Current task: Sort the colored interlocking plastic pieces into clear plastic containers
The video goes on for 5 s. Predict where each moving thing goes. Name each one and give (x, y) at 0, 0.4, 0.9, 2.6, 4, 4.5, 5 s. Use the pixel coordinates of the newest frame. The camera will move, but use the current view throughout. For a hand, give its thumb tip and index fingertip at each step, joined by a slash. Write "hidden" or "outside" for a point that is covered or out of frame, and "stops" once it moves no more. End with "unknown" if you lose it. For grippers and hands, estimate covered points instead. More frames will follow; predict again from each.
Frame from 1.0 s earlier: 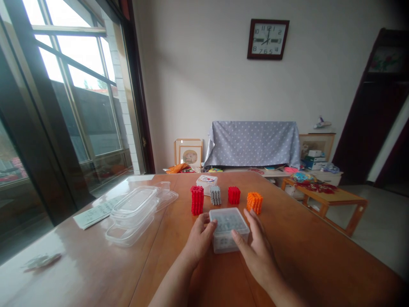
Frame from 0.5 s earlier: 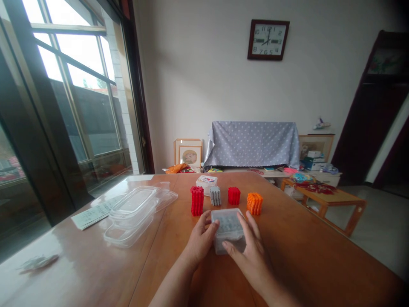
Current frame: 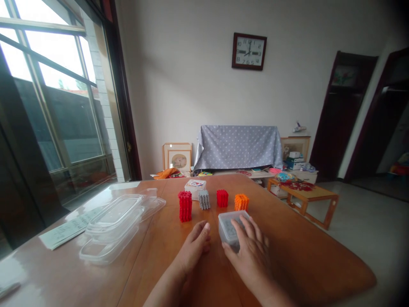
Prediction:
clear box of gray pieces: (233, 229) (262, 219) (270, 216) hidden (245, 187) stops
left hand: (208, 224)/(209, 223) (213, 228)/(214, 234) (214, 227)/(214, 233) (216, 229)/(216, 238) unknown
right hand: (231, 242)/(234, 222) (258, 228)/(262, 214) (273, 219)/(276, 220) unknown

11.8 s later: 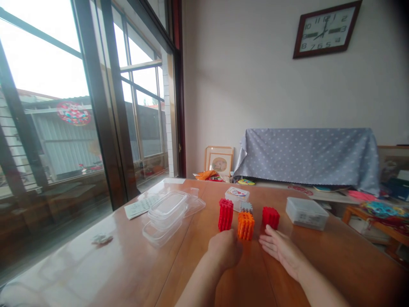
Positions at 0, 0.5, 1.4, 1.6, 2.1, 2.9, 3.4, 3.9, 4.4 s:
left hand: (236, 243)/(237, 246) (226, 225)/(227, 229) (185, 217)/(185, 210) (179, 216)/(177, 206) (170, 219)/(170, 213) (179, 215)/(177, 208) (173, 217)/(172, 209) (177, 216)/(175, 206) (202, 194)/(203, 198)
right hand: (266, 225)/(264, 229) (262, 224)/(260, 228) (260, 227)/(258, 230) (259, 228)/(258, 231) (260, 229)/(258, 231) (260, 227)/(258, 230) (260, 228)/(257, 230) (260, 228)/(258, 231) (268, 217)/(265, 220)

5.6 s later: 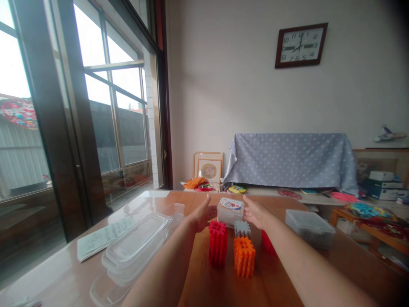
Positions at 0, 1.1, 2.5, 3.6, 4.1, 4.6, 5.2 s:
clear hinged box with picture label: (231, 211) outside outside outside stops
left hand: (209, 194)/(222, 208) outside outside (212, 301)/(197, 257) (216, 282)/(205, 232) (218, 276)/(211, 233) (219, 275)/(211, 236)
right hand: (242, 195)/(238, 203) outside outside/(294, 283) (301, 277)/(288, 279) (310, 267)/(291, 265) (308, 265)/(290, 264) (303, 266)/(290, 268)

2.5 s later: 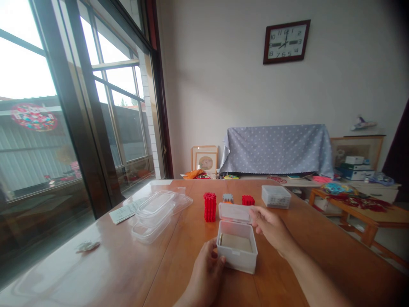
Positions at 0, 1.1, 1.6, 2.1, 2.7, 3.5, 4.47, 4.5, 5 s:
tall stack of red pieces: (210, 207) (210, 207) (210, 207) (210, 207) (210, 206) (209, 216) (208, 231) stops
left hand: (226, 257)/(224, 243) (205, 231)/(196, 213) (209, 226)/(201, 201) (210, 224)/(205, 203) (211, 224)/(206, 205) (209, 236)/(206, 217) (208, 256)/(204, 234) stops
right hand: (252, 212)/(247, 212) (252, 210)/(249, 216) (260, 206)/(253, 211) (259, 206)/(253, 211) (256, 207)/(253, 213) (255, 208)/(253, 214) (248, 222)/(252, 232) stops

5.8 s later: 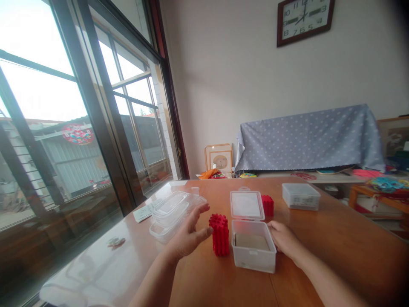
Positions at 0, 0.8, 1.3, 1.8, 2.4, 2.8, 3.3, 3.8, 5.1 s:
red interlocking piece: hidden (217, 218) (234, 217) (260, 233) (265, 236) (265, 241) (269, 244) (263, 242) (263, 242)
red interlocking piece: hidden hidden hidden hidden hidden hidden hidden (224, 220) (259, 229)
left hand: (212, 229)/(209, 207) (216, 230)/(220, 211) (235, 228)/(237, 209) (260, 241)/(260, 230) (266, 246)/(261, 243) (259, 244)/(263, 247) (265, 241)/(265, 252) (229, 213)/(232, 210) (261, 239)/(262, 227)

